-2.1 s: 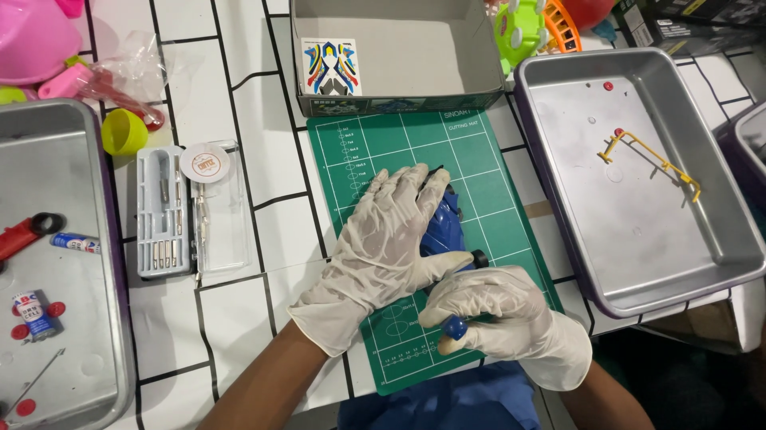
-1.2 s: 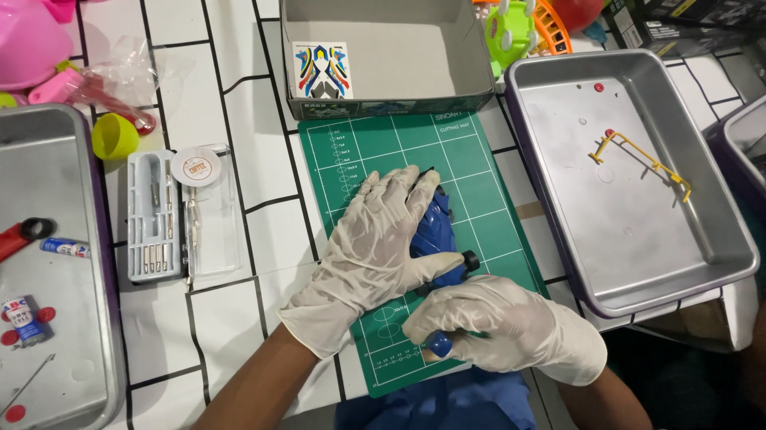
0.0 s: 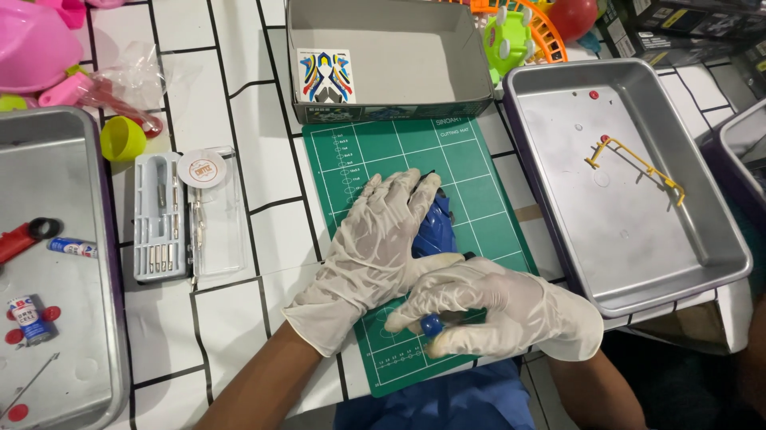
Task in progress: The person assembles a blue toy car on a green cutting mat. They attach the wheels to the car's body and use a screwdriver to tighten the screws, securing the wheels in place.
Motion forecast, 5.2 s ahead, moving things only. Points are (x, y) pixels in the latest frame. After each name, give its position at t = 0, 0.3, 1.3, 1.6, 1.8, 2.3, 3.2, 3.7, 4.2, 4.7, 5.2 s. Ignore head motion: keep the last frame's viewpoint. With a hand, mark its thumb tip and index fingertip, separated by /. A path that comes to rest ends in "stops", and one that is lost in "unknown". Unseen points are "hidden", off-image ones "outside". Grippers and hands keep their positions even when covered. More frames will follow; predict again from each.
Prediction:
blue-handled screwdriver: (432, 325) (426, 332) (435, 340) (449, 326) (453, 308) (448, 318) (447, 305) (445, 319) (452, 331) (481, 308) (470, 312)
right hand: (428, 352)/(392, 320) (438, 341)/(409, 338) (442, 339)/(416, 338) (422, 338)/(424, 328) (430, 334)/(415, 312) (419, 333)/(423, 324) (423, 329)/(435, 309) (416, 333)/(424, 318) (451, 332)/(414, 326) (468, 320)/(446, 306) (463, 321)/(455, 294)

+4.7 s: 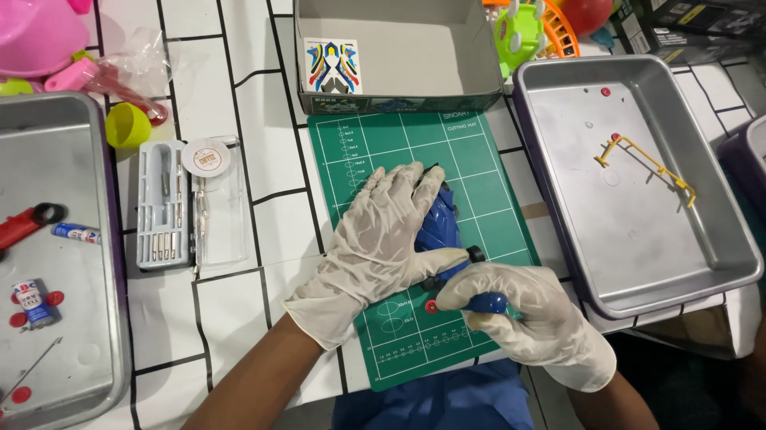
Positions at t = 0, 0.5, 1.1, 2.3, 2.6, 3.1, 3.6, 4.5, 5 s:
blue toy car: (440, 234) (440, 234) (440, 235) (433, 229) (437, 235) (444, 241) (452, 245) (446, 276) (448, 278)
blue-handled screwdriver: (486, 303) (475, 307) (463, 324) (476, 342) (634, 269) (590, 214) stops
small red roller wheel: (606, 92) (606, 92) (606, 92) (606, 92) (606, 92) (606, 92) hidden hidden (473, 206)
left hand: (468, 262)/(439, 169) (468, 261)/(439, 169) (467, 260)/(439, 170) (439, 254)/(417, 137) (434, 210)/(406, 141) (444, 220)/(403, 179) (416, 189)/(391, 161) (437, 294)/(436, 199) (446, 278)/(442, 185)
right hand: (474, 315)/(452, 301) (469, 316)/(462, 289) (444, 329)/(434, 317) (492, 350)/(449, 337) (603, 278)/(615, 259) (636, 155)/(629, 149) (604, 93)/(604, 81) (480, 239)/(481, 228) (472, 212)/(472, 189)

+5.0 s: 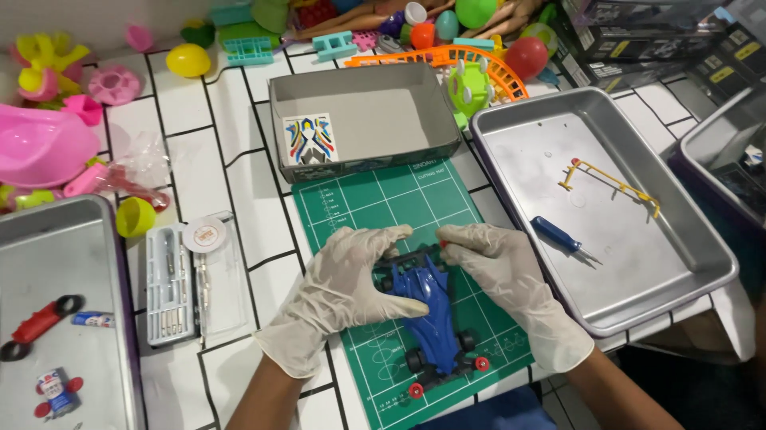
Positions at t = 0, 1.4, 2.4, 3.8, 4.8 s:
small red roller wheel: (443, 244) (431, 247) stops
left hand: (423, 315)/(410, 230) (433, 322)/(417, 251) (434, 327)/(424, 251) (434, 332)/(425, 253) (437, 329)/(425, 263)
right hand: (443, 249)/(440, 229) (429, 261)/(427, 235) (431, 261)/(431, 237) (438, 258)/(438, 233) (426, 260)/(429, 240)

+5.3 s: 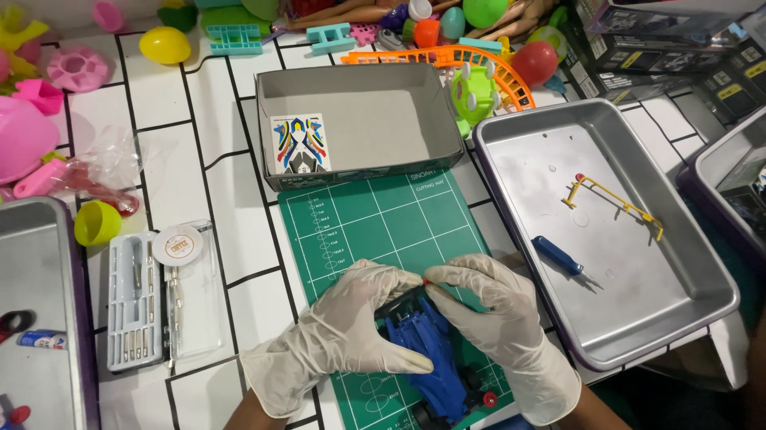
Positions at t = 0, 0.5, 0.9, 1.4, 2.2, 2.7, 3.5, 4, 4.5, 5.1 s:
right hand: (425, 287)/(430, 272) (485, 304)/(486, 267) (606, 146)/(593, 139) (564, 133)/(562, 122) (450, 282)/(453, 273) (444, 279)/(451, 278) (429, 280)/(429, 283) (445, 280)/(446, 276) (438, 285)/(444, 283) (441, 287)/(442, 281)

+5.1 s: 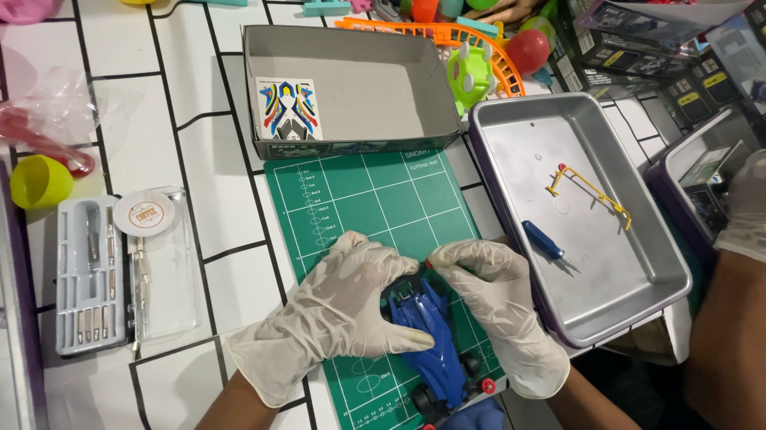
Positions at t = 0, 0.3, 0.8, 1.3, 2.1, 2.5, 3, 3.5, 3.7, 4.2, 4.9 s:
small red roller wheel: (429, 263) (428, 264) (428, 263) (428, 263) (426, 269) (426, 266) (417, 251) (444, 263) (450, 250) (431, 259) (426, 259)
left hand: (432, 351)/(413, 270) (432, 352)/(412, 269) (432, 353)/(412, 269) (431, 353)/(415, 267) (434, 305)/(397, 292) (421, 285)/(412, 281) (413, 258)/(411, 261) (442, 273)/(436, 264) (444, 280)/(426, 257) (452, 311)/(414, 263) (451, 314)/(413, 265)
right hand: (441, 268)/(442, 262) (439, 266)/(441, 259) (438, 265)/(439, 258) (437, 265)/(437, 256) (430, 269)/(433, 257) (428, 266)/(429, 254) (440, 261)/(436, 253) (440, 266)/(444, 248) (446, 254)/(448, 240) (439, 255)/(432, 249) (433, 260)/(428, 249)

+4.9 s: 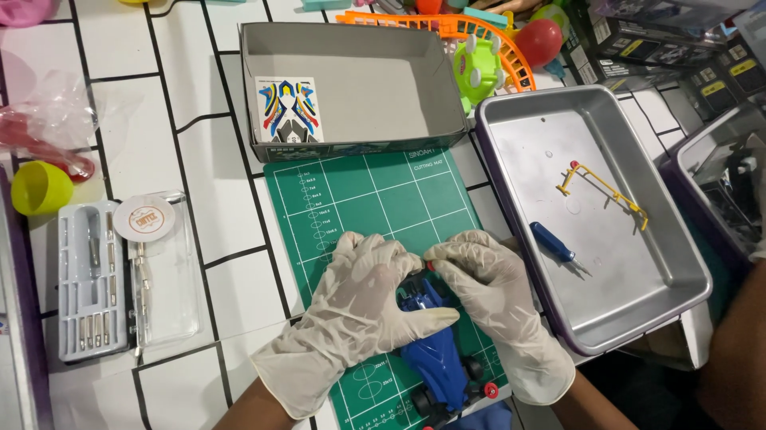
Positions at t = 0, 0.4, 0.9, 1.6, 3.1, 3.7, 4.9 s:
left hand: (455, 321)/(417, 268) (455, 321)/(420, 263) (455, 321)/(421, 265) (455, 320)/(417, 264) (456, 325)/(419, 255) (446, 317)/(408, 264) (442, 309)/(411, 260)
right hand: (437, 264)/(432, 253) (432, 272)/(433, 251) (445, 268)/(437, 250) (439, 273)/(434, 255) (461, 247)/(454, 236) (446, 248)/(439, 240) (453, 262)/(459, 252)

